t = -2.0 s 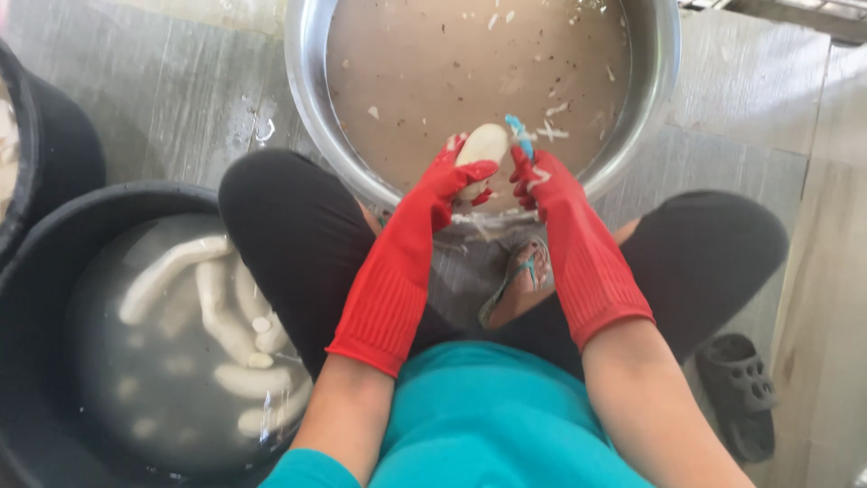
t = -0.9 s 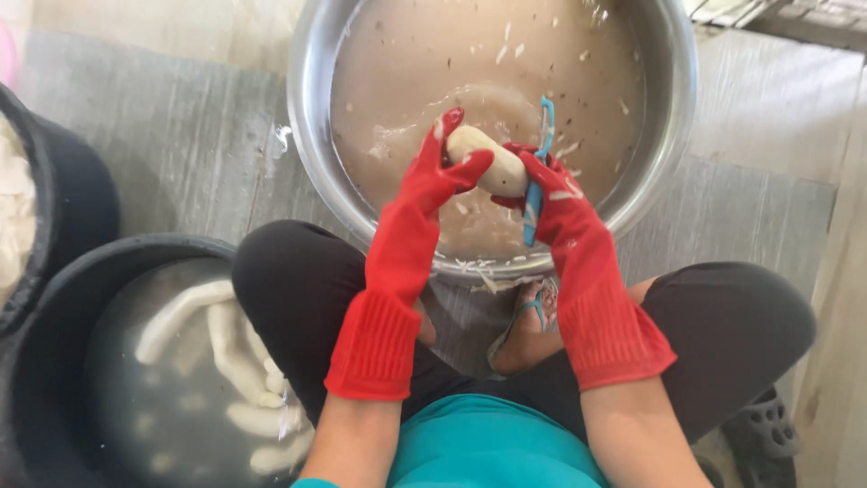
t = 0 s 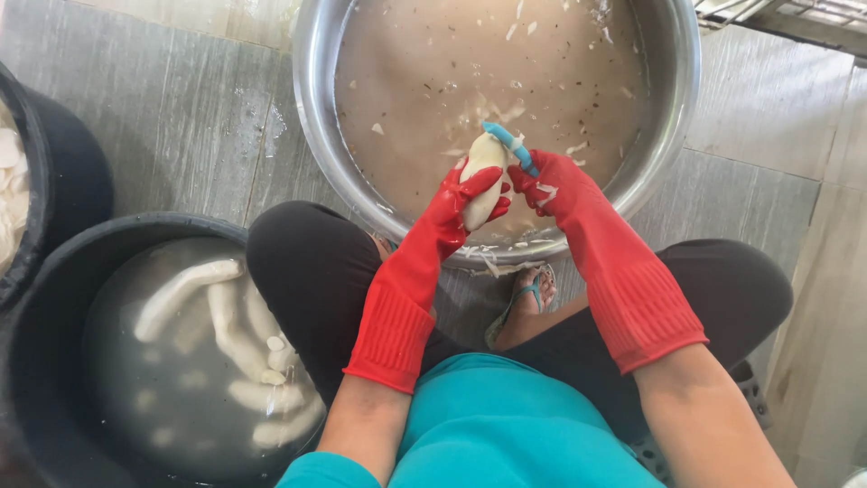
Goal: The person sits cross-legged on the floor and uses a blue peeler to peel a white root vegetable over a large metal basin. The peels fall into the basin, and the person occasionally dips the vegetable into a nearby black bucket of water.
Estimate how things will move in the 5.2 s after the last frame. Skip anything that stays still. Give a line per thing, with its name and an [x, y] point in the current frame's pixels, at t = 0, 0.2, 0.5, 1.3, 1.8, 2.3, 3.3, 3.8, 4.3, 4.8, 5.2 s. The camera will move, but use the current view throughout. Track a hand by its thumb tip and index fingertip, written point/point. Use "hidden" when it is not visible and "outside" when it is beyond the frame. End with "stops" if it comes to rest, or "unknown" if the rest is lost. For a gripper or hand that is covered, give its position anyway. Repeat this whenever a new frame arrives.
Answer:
white root vegetable: [482, 179] [479, 181] [477, 183] [475, 183] [483, 182] [484, 184] [485, 189] [488, 181] [501, 174] [482, 183] [495, 188]
blue peeler: [513, 145] [501, 164] [498, 165] [496, 174] [511, 159] [519, 158] [501, 177] [522, 153] [535, 152] [504, 168] [520, 179]
left hand: [476, 158]/[480, 159] [494, 167]/[480, 160] [487, 166]/[478, 163] [495, 177]/[475, 162] [505, 190]/[486, 169] [498, 200]/[483, 184] [501, 213]/[474, 172] [476, 188]/[485, 174] [511, 208]/[478, 149] [505, 207]/[476, 161] [502, 207]/[485, 161]
right hand: [510, 174]/[519, 182] [509, 192]/[511, 199] [502, 194]/[503, 205] [509, 203]/[511, 214] [516, 190]/[519, 204] [520, 188]/[528, 202] [506, 207]/[511, 222] [519, 188]/[522, 201] [526, 188]/[527, 202] [502, 200]/[511, 213] [514, 205]/[519, 220]

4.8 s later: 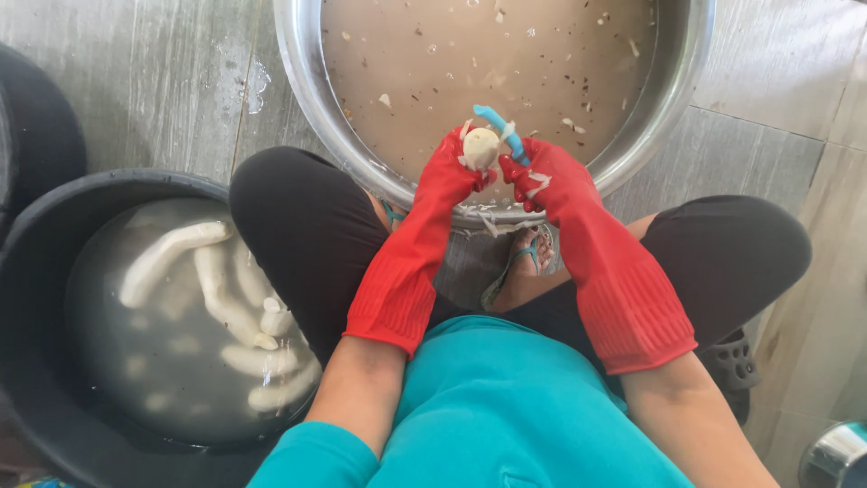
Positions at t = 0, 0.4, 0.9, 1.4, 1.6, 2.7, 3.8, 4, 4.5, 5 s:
white root vegetable: [480, 149] [494, 154] [497, 155] [483, 157] [489, 154] [502, 173] [485, 166] [490, 170] [484, 160] [491, 163]
blue peeler: [505, 131] [521, 144] [524, 148] [495, 149] [519, 141] [525, 181] [501, 157] [530, 131] [501, 154] [526, 130]
left hand: [503, 174]/[473, 126] [501, 175]/[484, 125] [506, 169]/[497, 133] [493, 176]/[478, 155] [492, 174]/[489, 142] [497, 177]/[477, 155] [503, 166]/[497, 150] [505, 172]/[500, 147] [467, 129]/[489, 145] [471, 125]/[501, 149]
right hand: [502, 166]/[511, 180] [514, 172]/[518, 188] [524, 175]/[528, 189] [510, 177]/[519, 182] [518, 178]/[524, 190] [520, 201]/[526, 220] [510, 191]/[511, 198] [532, 158]/[539, 168] [513, 185]/[514, 194] [529, 160]/[533, 175]

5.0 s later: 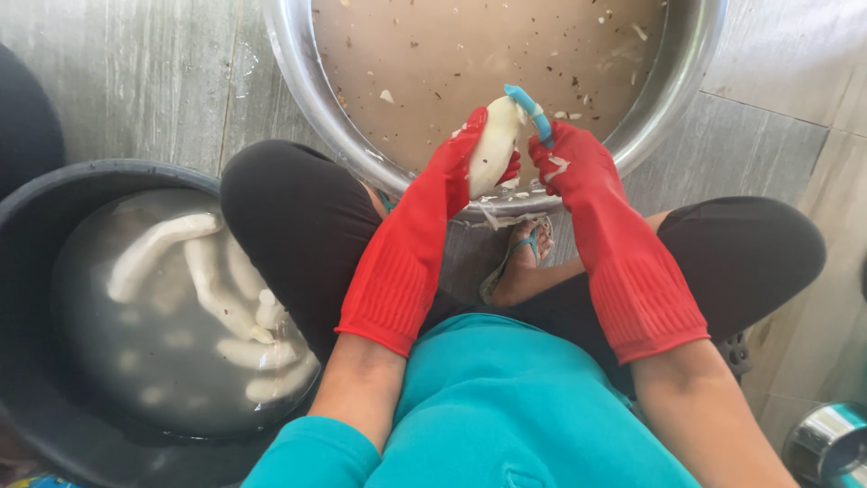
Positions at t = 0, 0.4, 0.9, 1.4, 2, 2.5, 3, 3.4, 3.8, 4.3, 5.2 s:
white root vegetable: [494, 146] [496, 145] [493, 145] [476, 125] [473, 93] [501, 67] [436, 114] [457, 114] [482, 101] [482, 97] [498, 110]
blue peeler: [532, 113] [535, 112] [535, 106] [539, 92] [558, 19] [559, 61] [537, 83] [507, 48] [497, 84] [511, 69] [532, 84]
left hand: [474, 107]/[505, 133] [473, 110]/[507, 138] [475, 102]/[503, 142] [487, 105]/[475, 106] [481, 119]/[460, 92] [492, 24]/[482, 27] [463, 115]/[416, 94] [481, 137]/[462, 107] [490, 125]/[478, 97] [479, 115]/[481, 82] [523, 136]/[495, 87]
right hand: [535, 145]/[538, 160] [526, 152]/[531, 164] [533, 142]/[536, 156] [538, 127]/[537, 131] [527, 53]/[534, 44] [533, 48]/[520, 50] [520, 107]/[531, 111] [500, 81]/[505, 90] [503, 117]/[515, 126] [518, 107]/[521, 120] [532, 115]/[535, 135]

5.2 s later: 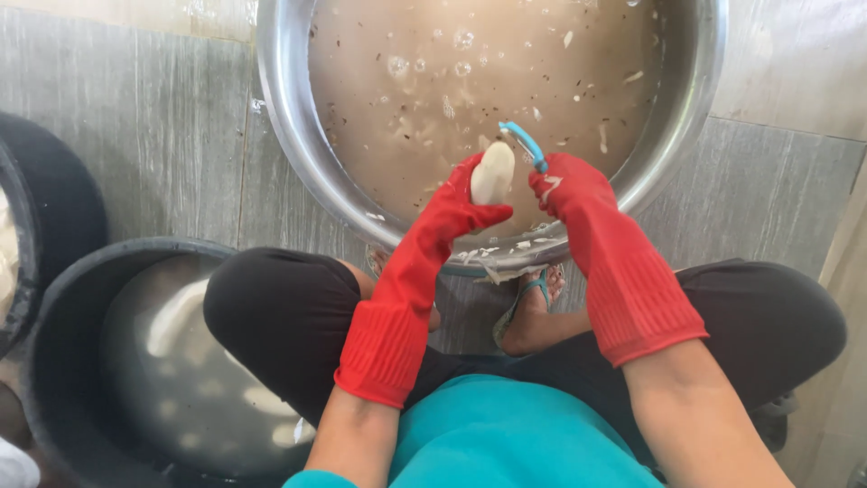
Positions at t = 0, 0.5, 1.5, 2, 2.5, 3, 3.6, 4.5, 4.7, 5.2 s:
white root vegetable: [492, 179] [478, 178] [481, 173] [487, 184] [477, 170] [475, 175] [489, 193] [444, 180] [454, 184] [463, 177]
blue peeler: [527, 144] [492, 143] [515, 137] [528, 142] [524, 139] [504, 152] [549, 140] [513, 128] [477, 155] [504, 145]
left hand: [518, 207]/[488, 152] [505, 191]/[493, 168] [497, 169]/[479, 143] [500, 187]/[479, 151] [458, 145]/[485, 168] [455, 149]/[486, 172] [472, 172]/[504, 196] [455, 181]/[447, 172] [468, 185]/[453, 172] [482, 187]/[465, 174]
right hand: [530, 175]/[535, 193] [516, 157]/[527, 161] [519, 175]/[527, 183] [531, 176]/[538, 179] [521, 182]/[525, 177] [514, 179]/[523, 180] [516, 133]/[500, 133] [500, 158]/[507, 155] [490, 168]/[488, 171] [506, 178]/[510, 181]

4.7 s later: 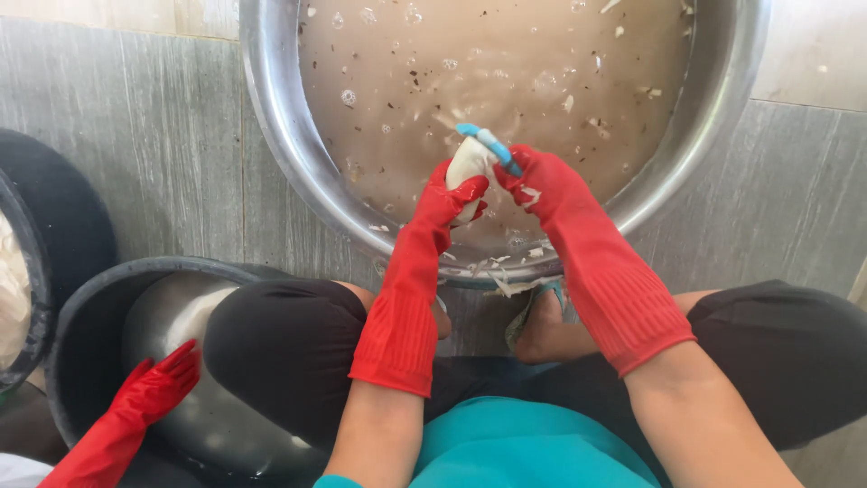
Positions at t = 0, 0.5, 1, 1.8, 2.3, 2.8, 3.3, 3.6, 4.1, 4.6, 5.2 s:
white root vegetable: [469, 178] [478, 172] [481, 169] [475, 170] [475, 184] [474, 177] [480, 174] [489, 180] [462, 188] [477, 174] [487, 172]
blue peeler: [493, 146] [522, 134] [528, 136] [531, 134] [509, 163] [507, 165] [513, 149] [520, 165] [513, 172] [497, 165] [501, 163]
left hand: [484, 180]/[467, 164] [499, 184]/[480, 167] [499, 192]/[483, 167] [492, 199]/[476, 158] [476, 204]/[469, 164] [493, 195]/[471, 155] [504, 193]/[466, 159] [511, 195]/[475, 149] [453, 173]/[474, 186] [447, 154]/[485, 177] [461, 151]/[482, 165]
right hand: [508, 161]/[505, 164] [526, 171]/[530, 174] [533, 171]/[536, 170] [528, 173]/[528, 178] [521, 195]/[528, 200] [517, 207]/[523, 206] [518, 185]/[527, 184] [532, 198]/[536, 196] [518, 197]/[521, 187] [506, 208]/[510, 195] [515, 190]/[529, 191]

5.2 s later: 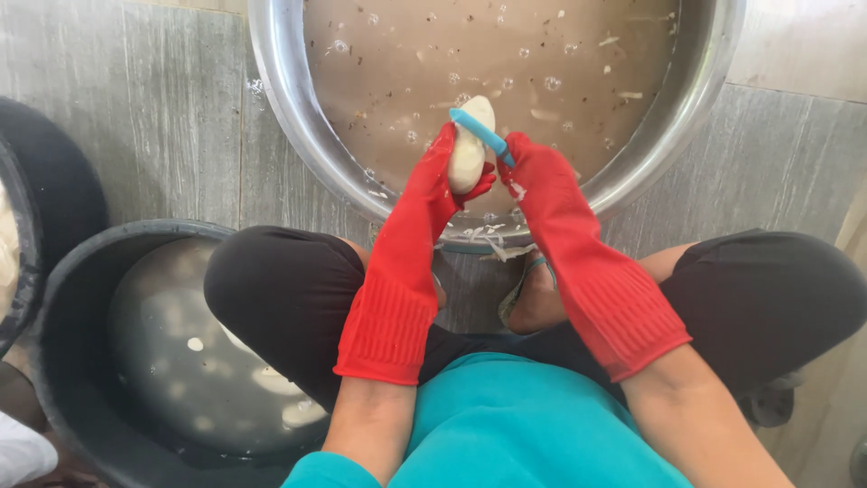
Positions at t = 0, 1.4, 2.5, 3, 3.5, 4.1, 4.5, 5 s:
white root vegetable: [470, 145] [485, 151] [472, 159] [486, 173] [476, 167] [466, 167] [443, 167] [461, 162]
blue peeler: [484, 134] [555, 101] [499, 133] [535, 109] [510, 119] [525, 129] [512, 135] [489, 130]
left hand: [446, 122]/[465, 140] [457, 139]/[498, 160] [451, 127]/[481, 151] [473, 145]/[503, 164] [493, 172]/[475, 143] [476, 157]/[469, 151] [448, 147]/[446, 147] [441, 138]/[465, 160]
right hand: [497, 161]/[510, 162] [528, 112]/[522, 120] [514, 162]/[515, 166] [510, 103]/[492, 109] [533, 161]/[521, 151] [532, 169]/[543, 167] [511, 157]/[513, 149] [499, 162]/[503, 152]

